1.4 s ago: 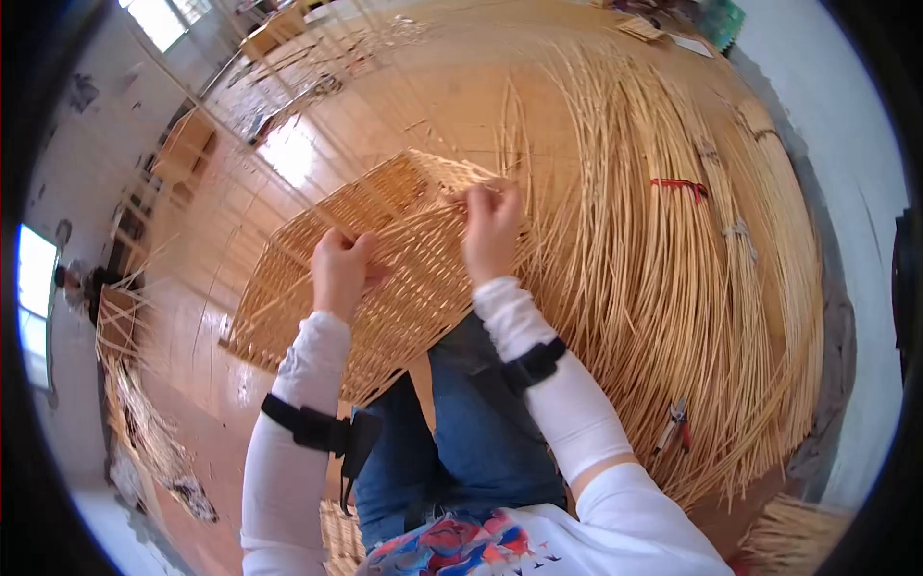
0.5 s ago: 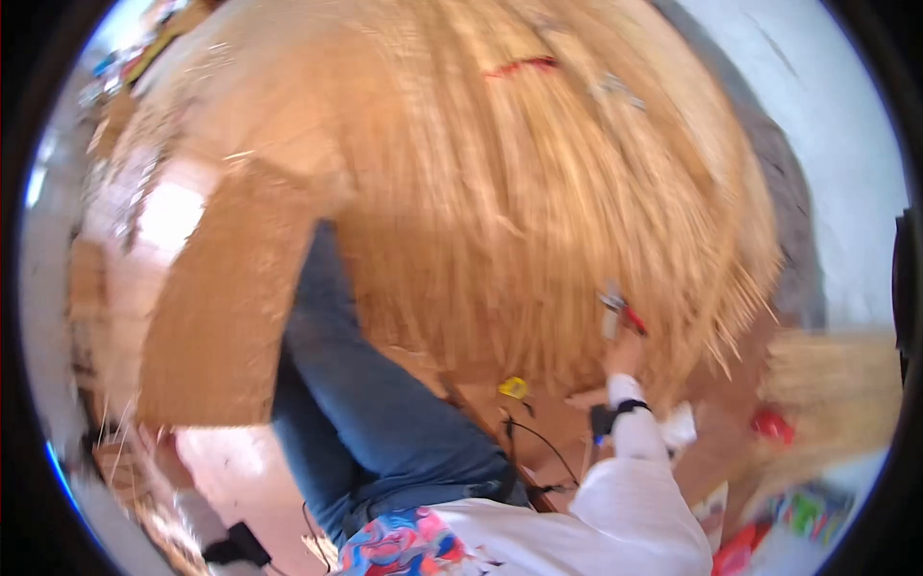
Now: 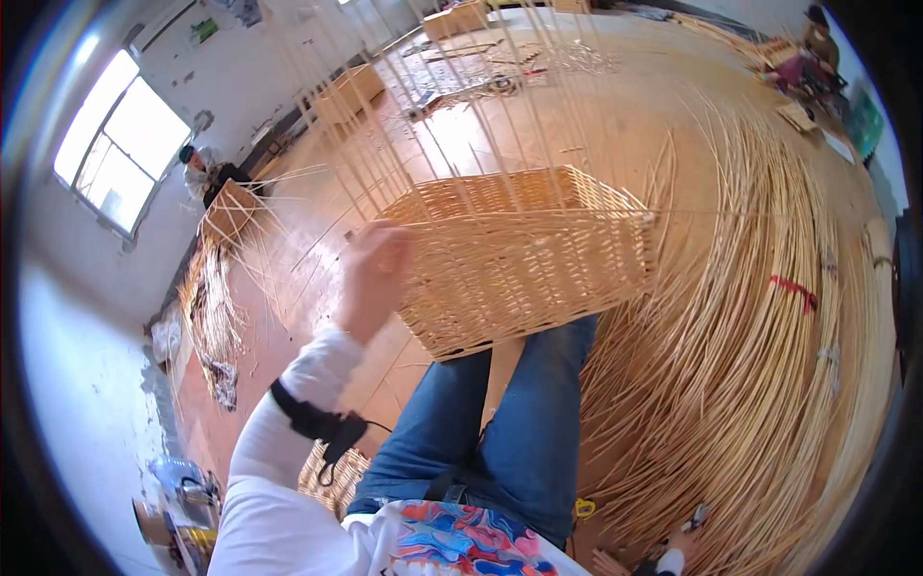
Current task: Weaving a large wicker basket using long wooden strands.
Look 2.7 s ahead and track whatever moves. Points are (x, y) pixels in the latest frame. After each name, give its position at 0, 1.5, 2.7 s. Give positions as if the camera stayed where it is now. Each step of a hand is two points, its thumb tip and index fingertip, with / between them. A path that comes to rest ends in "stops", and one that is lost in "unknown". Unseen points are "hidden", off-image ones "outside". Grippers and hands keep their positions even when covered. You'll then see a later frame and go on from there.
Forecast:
rectangular wicker basket: (512, 259) (481, 234) (597, 239)
red and white pruning shears: (695, 521) (579, 265) (717, 519)
thin wicker strand: (649, 212) (638, 228) hidden
left hand: (404, 250)/(405, 232) (523, 243)/(520, 242) (515, 163)/(524, 162)
right hand: (677, 532)/(708, 528) (561, 269)/(575, 271) (635, 473)/(642, 469)

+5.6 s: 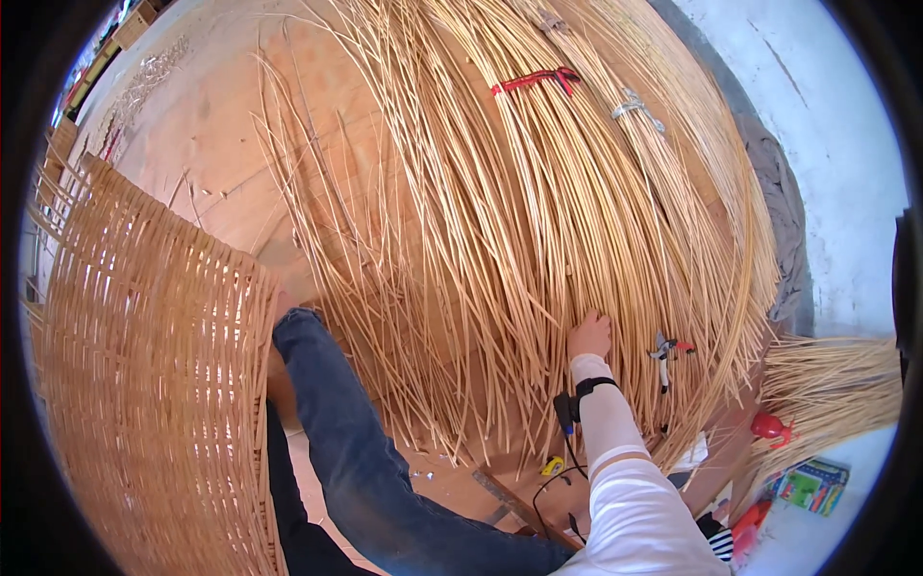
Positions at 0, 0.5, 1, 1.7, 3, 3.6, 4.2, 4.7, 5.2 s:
rectangular wicker basket: hidden hidden (175, 410) (195, 420) stops
long wicker strand: hidden hidden hidden hidden hidden hidden hidden (487, 495) outside
right hand: (578, 327)/(591, 320) (576, 324)/(589, 320) (606, 290)/(604, 290) (640, 402)/(628, 391) (837, 507)/(836, 507) (826, 505)/(823, 506) (869, 416)/(864, 427) (417, 528)/(412, 536) outside

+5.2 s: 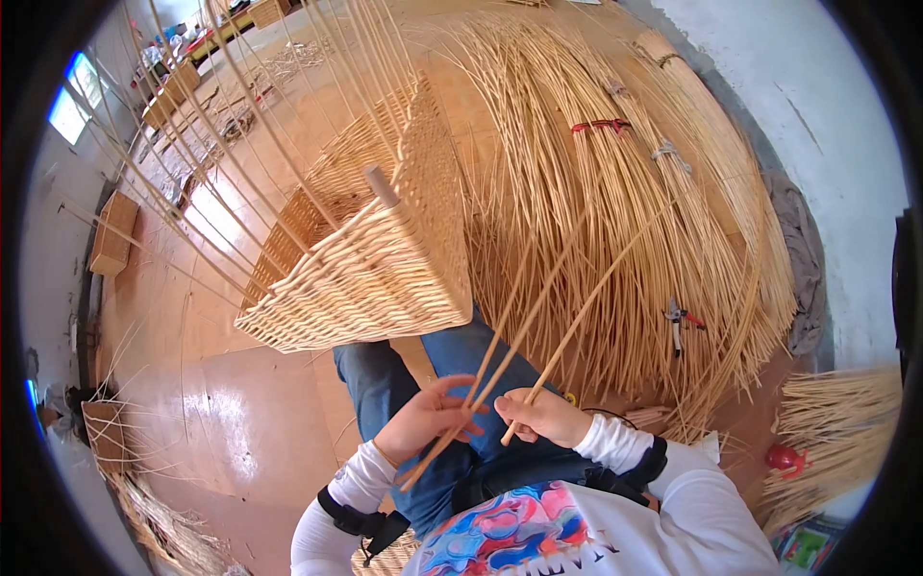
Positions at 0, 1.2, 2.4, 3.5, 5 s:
rectangular wicker basket: (368, 230) (379, 227) (391, 224) (391, 223) (397, 234)
long wicker strand: (577, 323) (422, 192) (449, 224) (412, 177) (417, 155)
pair of long wicker strands: (508, 338) (514, 363) stops
right hand: (497, 399)/(503, 420) (408, 189)/(417, 180) (430, 219)/(443, 215) (416, 164)/(428, 169) (442, 129)/(426, 134)

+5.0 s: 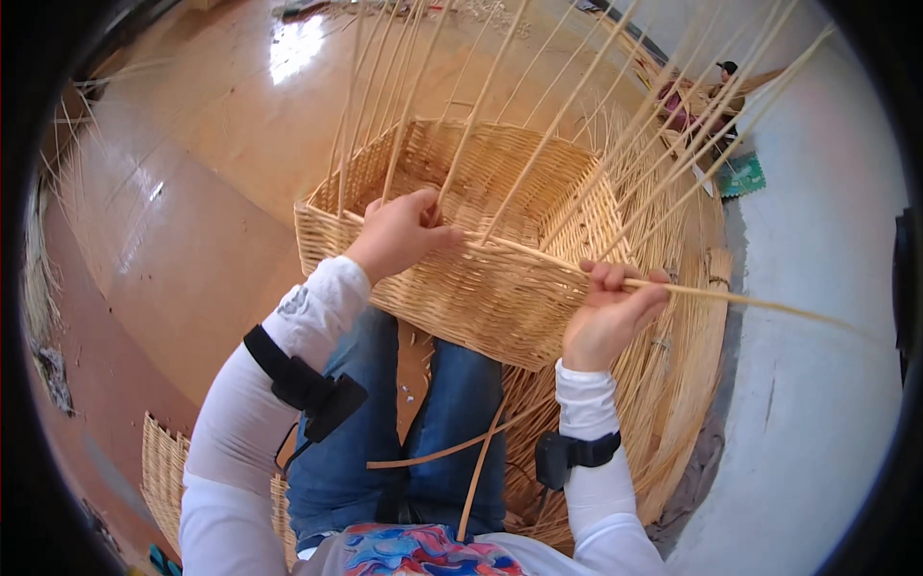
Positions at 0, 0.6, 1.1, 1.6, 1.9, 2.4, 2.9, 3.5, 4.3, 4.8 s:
rectangular wicker basket: (461, 242) (473, 248) (472, 246) (479, 259) (481, 266) (533, 251) (548, 232) (450, 248) (404, 275) (439, 267)
long wicker strand: (627, 281) (636, 291) (621, 187) (649, 322) (654, 344) (659, 351) (609, 301) (459, 297) (478, 151) (554, 248)
left hand: (464, 240)/(433, 229) (523, 248)/(506, 239) (531, 250)/(504, 252) (522, 255)/(496, 246) (564, 257)/(547, 268) (583, 310)/(588, 289) (581, 322)/(576, 292) (434, 313)/(415, 304) (433, 287)/(400, 292) (405, 300)/(382, 311)
right hand: (669, 297)/(646, 276) (646, 293)/(640, 271) (648, 165)/(686, 114) (685, 339)/(715, 335) (680, 350)/(714, 336) (640, 335)/(624, 326) (615, 292)/(591, 301) (473, 285)/(462, 302) (470, 190)/(500, 86) (539, 44)/(535, 4)

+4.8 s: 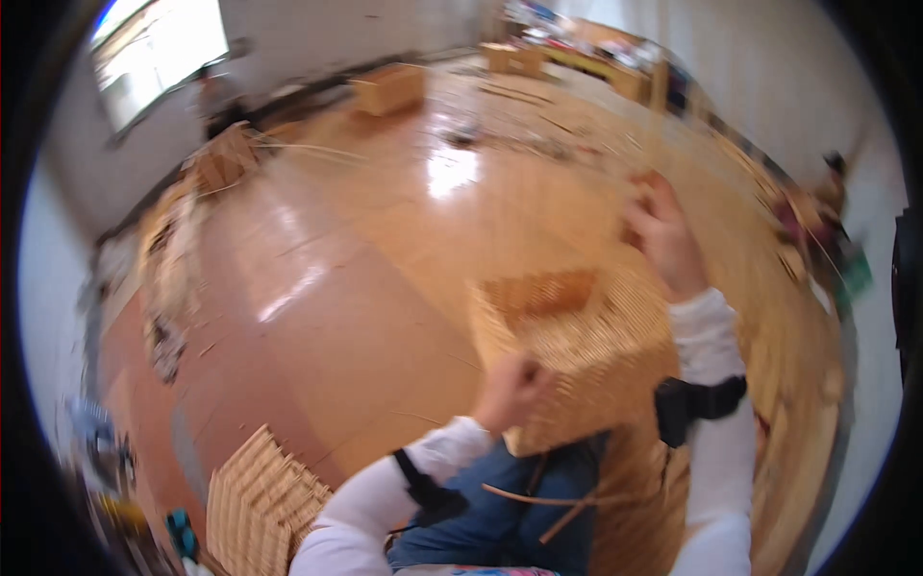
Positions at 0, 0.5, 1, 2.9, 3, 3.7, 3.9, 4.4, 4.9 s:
rectangular wicker basket: (577, 353) (617, 357) (627, 350) (590, 332) (590, 332) (567, 338) (574, 343) (595, 337) (659, 351)
long wicker strand: (652, 341) (684, 394) (681, 367) (715, 387) (717, 380) (693, 420) (712, 408) (740, 356) (749, 413)
left hand: (551, 372)/(532, 378) (545, 375)/(531, 376) (531, 325)/(516, 311) (611, 353)/(598, 345) (613, 354)/(598, 345) (584, 336)/(552, 324) (572, 314)/(570, 301) (630, 355)/(621, 350) (635, 380)/(640, 364)
right hand: (631, 210)/(629, 183) (699, 384)/(706, 376) (676, 364)/(679, 360) (717, 379)/(732, 367) (723, 374)/(741, 362) (698, 424)/(730, 397) (716, 405)/(728, 381) (707, 348)/(719, 341) (696, 387)/(699, 384)

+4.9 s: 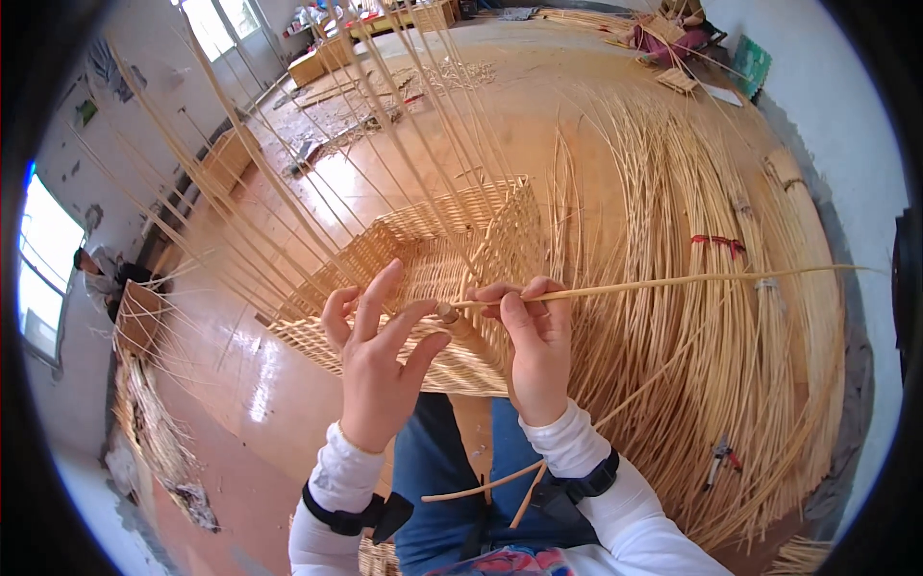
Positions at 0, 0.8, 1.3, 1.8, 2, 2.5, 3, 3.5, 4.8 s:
rectangular wicker basket: (425, 288) (458, 276) (510, 284) (501, 273) (497, 273) (531, 291) (525, 289) (467, 303) (478, 298)
long wicker strand: (635, 285) (693, 280) (288, 338) (295, 316) (300, 295) (279, 150) (257, 232) (251, 263) (225, 223)
left hand: (424, 334)/(413, 315) (470, 357)/(469, 316) (484, 336)/(479, 306) (377, 343)/(375, 326) (360, 327)/(359, 321) (393, 276)/(391, 274) (391, 331)/(392, 294) (357, 337)/(360, 316) (392, 279)/(380, 285)
right hand: (515, 298)/(522, 290) (625, 304)/(574, 321) (377, 379)/(410, 349) (437, 355)/(476, 327) (428, 353)/(469, 328) (400, 334)/(411, 323) (438, 314)/(439, 321) (414, 284)/(426, 298) (573, 306)/(561, 302)

